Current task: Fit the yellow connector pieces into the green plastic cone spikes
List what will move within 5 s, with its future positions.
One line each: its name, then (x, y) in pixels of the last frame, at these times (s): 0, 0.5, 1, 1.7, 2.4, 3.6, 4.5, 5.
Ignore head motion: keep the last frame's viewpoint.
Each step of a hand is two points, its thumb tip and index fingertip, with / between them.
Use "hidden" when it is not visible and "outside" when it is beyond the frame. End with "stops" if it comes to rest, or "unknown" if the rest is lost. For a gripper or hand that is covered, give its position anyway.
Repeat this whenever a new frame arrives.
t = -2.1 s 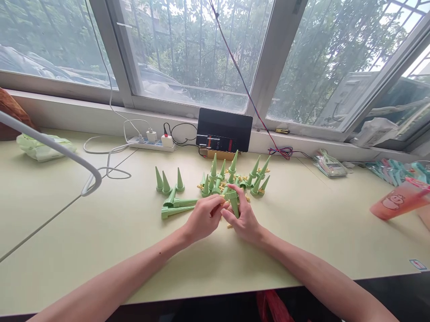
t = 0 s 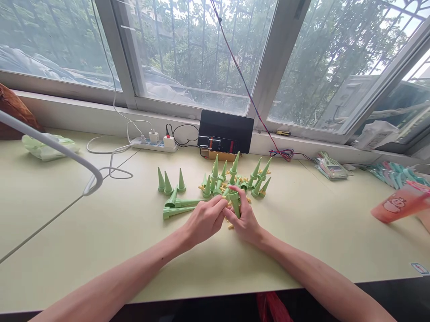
left hand: (225, 207)/(224, 216) (231, 204)/(226, 216) (233, 202)/(229, 217) (224, 207)/(220, 217) (228, 206)/(223, 218) (224, 207)/(222, 218) (232, 204)/(230, 220) (224, 209)/(222, 219)

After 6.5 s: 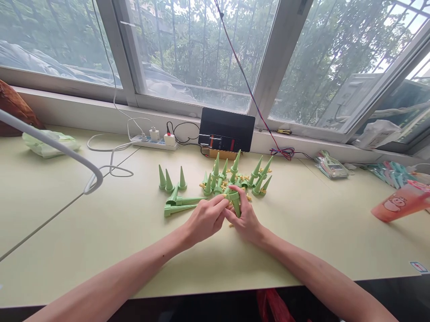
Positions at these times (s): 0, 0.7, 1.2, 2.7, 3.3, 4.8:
left hand: (225, 207)/(224, 217) (232, 206)/(228, 217) (234, 203)/(229, 218) (232, 205)/(224, 217) (228, 206)/(219, 216) (233, 202)/(225, 214)
right hand: (222, 210)/(227, 189) (224, 212)/(229, 189) (223, 212)/(228, 189) (220, 216)/(228, 188) (219, 217)/(228, 189) (238, 193)/(227, 187)

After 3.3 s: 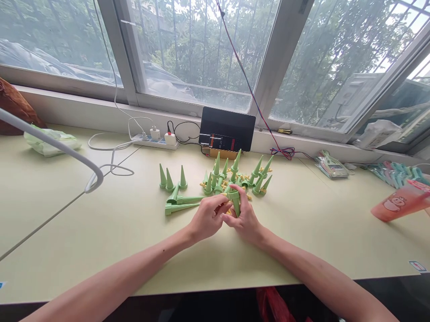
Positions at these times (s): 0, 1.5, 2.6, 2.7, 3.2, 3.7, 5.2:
left hand: (228, 206)/(219, 215) (233, 201)/(225, 213) (233, 205)/(228, 213) (233, 206)/(228, 214) (233, 206)/(229, 214) (233, 206)/(230, 214) (227, 196)/(229, 197)
right hand: (220, 216)/(228, 188) (238, 192)/(227, 186) stops

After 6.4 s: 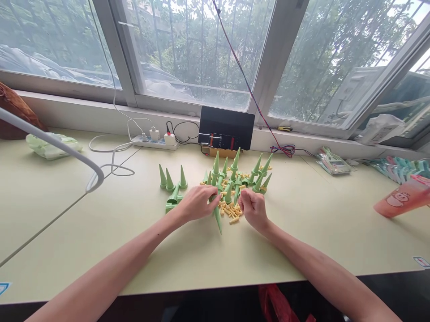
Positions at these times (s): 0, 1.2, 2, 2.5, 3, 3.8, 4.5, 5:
green plastic cone spike: (217, 215) (211, 219) stops
left hand: (220, 195)/(212, 203) (218, 187)/(211, 193) (213, 187)/(217, 186) (214, 187)/(217, 188) (215, 188)/(217, 189) (218, 191)/(219, 196) (226, 197)/(225, 201) (226, 196)/(225, 199)
right hand: (243, 190)/(245, 209) (241, 188)/(240, 201) (228, 200)/(227, 202) (224, 212)/(227, 215) (226, 213)/(230, 218) (226, 211)/(227, 216) (225, 208)/(222, 209) (228, 206)/(223, 208)

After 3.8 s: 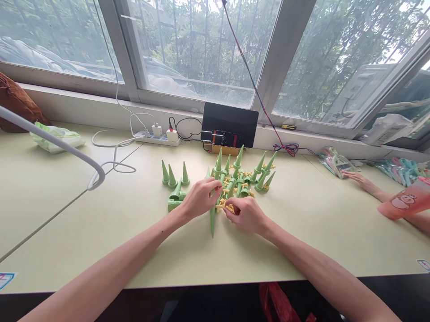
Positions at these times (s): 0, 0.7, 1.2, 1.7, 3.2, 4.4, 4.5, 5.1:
green plastic cone spike: (213, 216) (212, 218) (212, 216) (213, 216) (213, 219) (221, 214) stops
small yellow connector pin: hidden (226, 203) (227, 203) hidden (222, 204) (228, 196) stops
left hand: (220, 189)/(221, 193) (228, 195)/(227, 199) (228, 194)/(228, 197) (225, 189)/(225, 191) (219, 192)/(211, 202) (221, 188)/(211, 197) stops
right hand: (228, 209)/(229, 213) (227, 206)/(223, 206) (230, 204)/(225, 206) (220, 228)/(223, 227) (227, 204)/(223, 209) (235, 195)/(230, 195) stops

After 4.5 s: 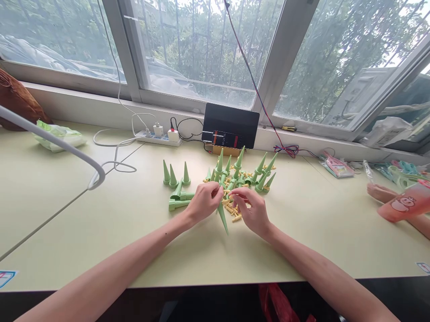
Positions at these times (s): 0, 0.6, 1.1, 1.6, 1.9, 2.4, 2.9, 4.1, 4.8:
small yellow connector pin: (229, 197) (228, 195) (226, 197) (223, 201) stops
right hand: (236, 196)/(230, 196) (233, 197)/(229, 196) (229, 200)/(225, 198) (227, 202)/(225, 202) (227, 203)/(225, 203) (227, 202)/(227, 208) (226, 204)/(223, 202) (225, 206)/(223, 204) (227, 202)/(232, 212)

